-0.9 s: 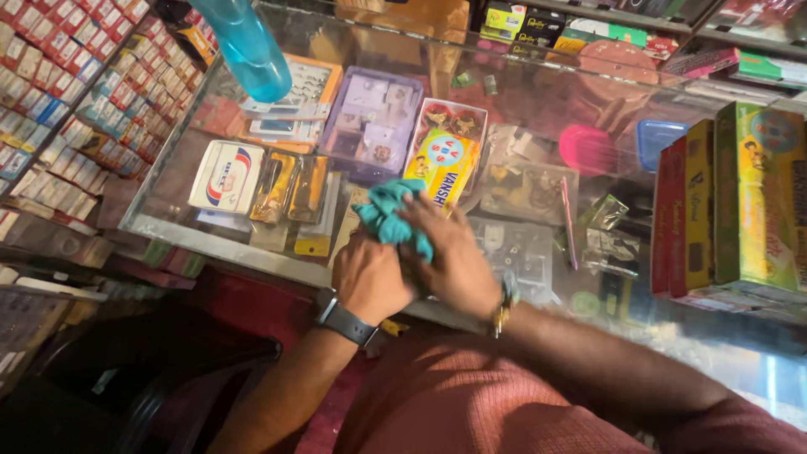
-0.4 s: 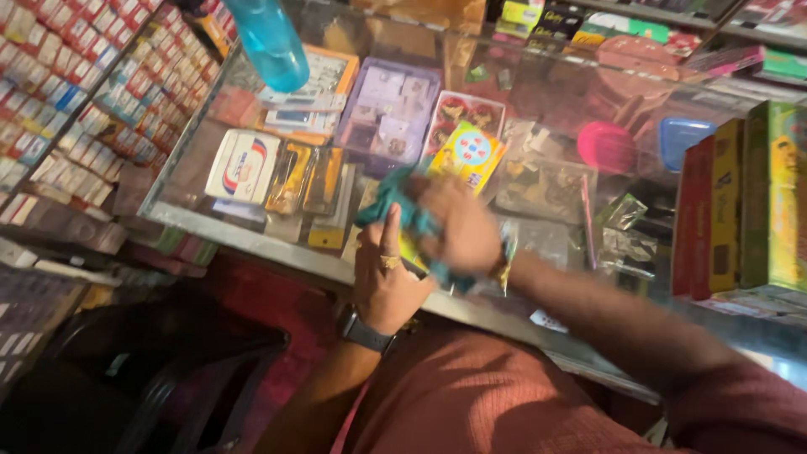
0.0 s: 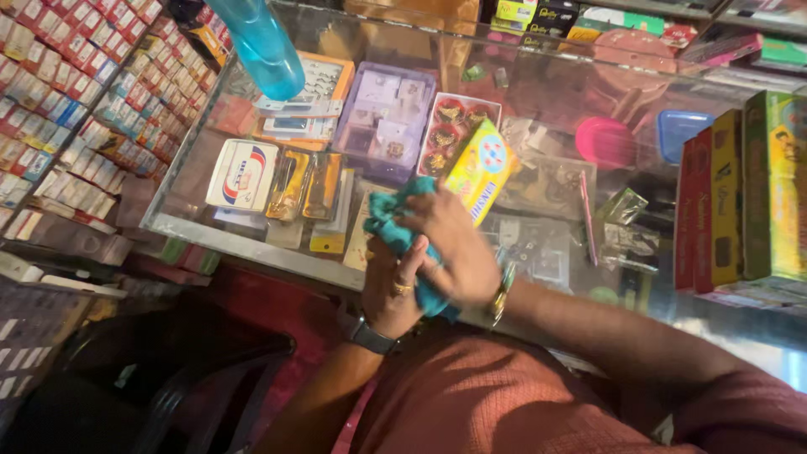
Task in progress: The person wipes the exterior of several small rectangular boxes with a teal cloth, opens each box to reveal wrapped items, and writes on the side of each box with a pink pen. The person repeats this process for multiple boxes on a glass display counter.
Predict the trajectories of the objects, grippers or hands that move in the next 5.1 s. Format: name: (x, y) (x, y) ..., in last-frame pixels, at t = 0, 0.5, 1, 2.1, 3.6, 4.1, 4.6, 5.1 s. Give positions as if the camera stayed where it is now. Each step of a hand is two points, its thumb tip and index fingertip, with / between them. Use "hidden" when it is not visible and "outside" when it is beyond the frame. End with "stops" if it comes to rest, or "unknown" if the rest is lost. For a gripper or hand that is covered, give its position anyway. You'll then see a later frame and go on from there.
teal cloth: (406, 233) (425, 217) (455, 215) (410, 163) stops
small yellow Vanshika bangle box: (462, 192) (459, 187) (455, 158) (517, 161) (547, 158) (546, 157) (542, 155) (541, 149)
pink pen: (589, 219) (589, 219) (589, 219) (589, 219) (673, 209) (720, 248) (661, 251) (675, 245)
left hand: (429, 268)/(432, 236) (414, 248)/(411, 214) (436, 219)/(436, 183) (460, 196)/(477, 183) (540, 199)/(568, 192) (542, 189)/(576, 180) (548, 192)/(583, 181) (549, 191)/(582, 179)
right hand: (416, 243)/(418, 210) (430, 263)/(430, 217) (456, 226)/(464, 199) (552, 187)/(505, 180) (682, 195)/(671, 207) (746, 221)/(710, 221) (585, 197)/(598, 193) (589, 191)/(602, 190)

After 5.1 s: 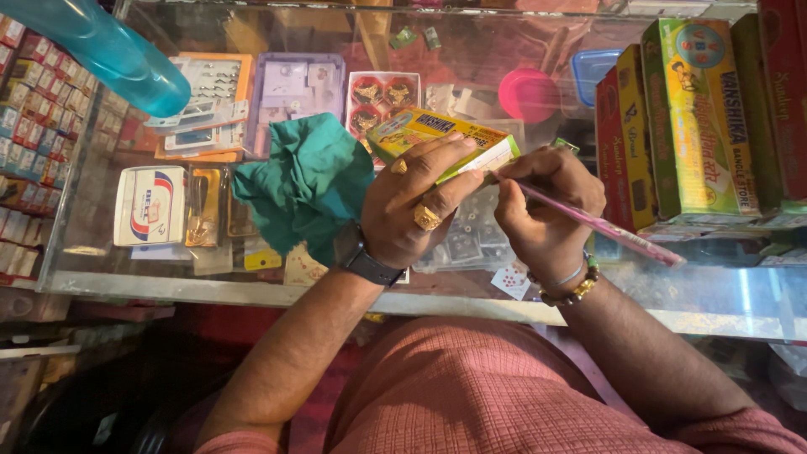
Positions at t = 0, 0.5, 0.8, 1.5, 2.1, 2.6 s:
small yellow Vanshika bangle box: (439, 144) (440, 143) (440, 144) (436, 152) (437, 176) (429, 164)
pink pen: (590, 221) (595, 215) (597, 208) (598, 202) (509, 146) (506, 159)
left hand: (461, 184)/(482, 171) (461, 184)/(478, 170) (461, 186)/(479, 172) (459, 200)/(471, 188) (458, 267)/(476, 245) (447, 219)/(414, 153)
right hand: (502, 177)/(515, 173) (507, 175)/(519, 170) (509, 170)/(521, 165) (549, 181)/(543, 189) (494, 188)/(524, 200) (452, 224)/(478, 178)

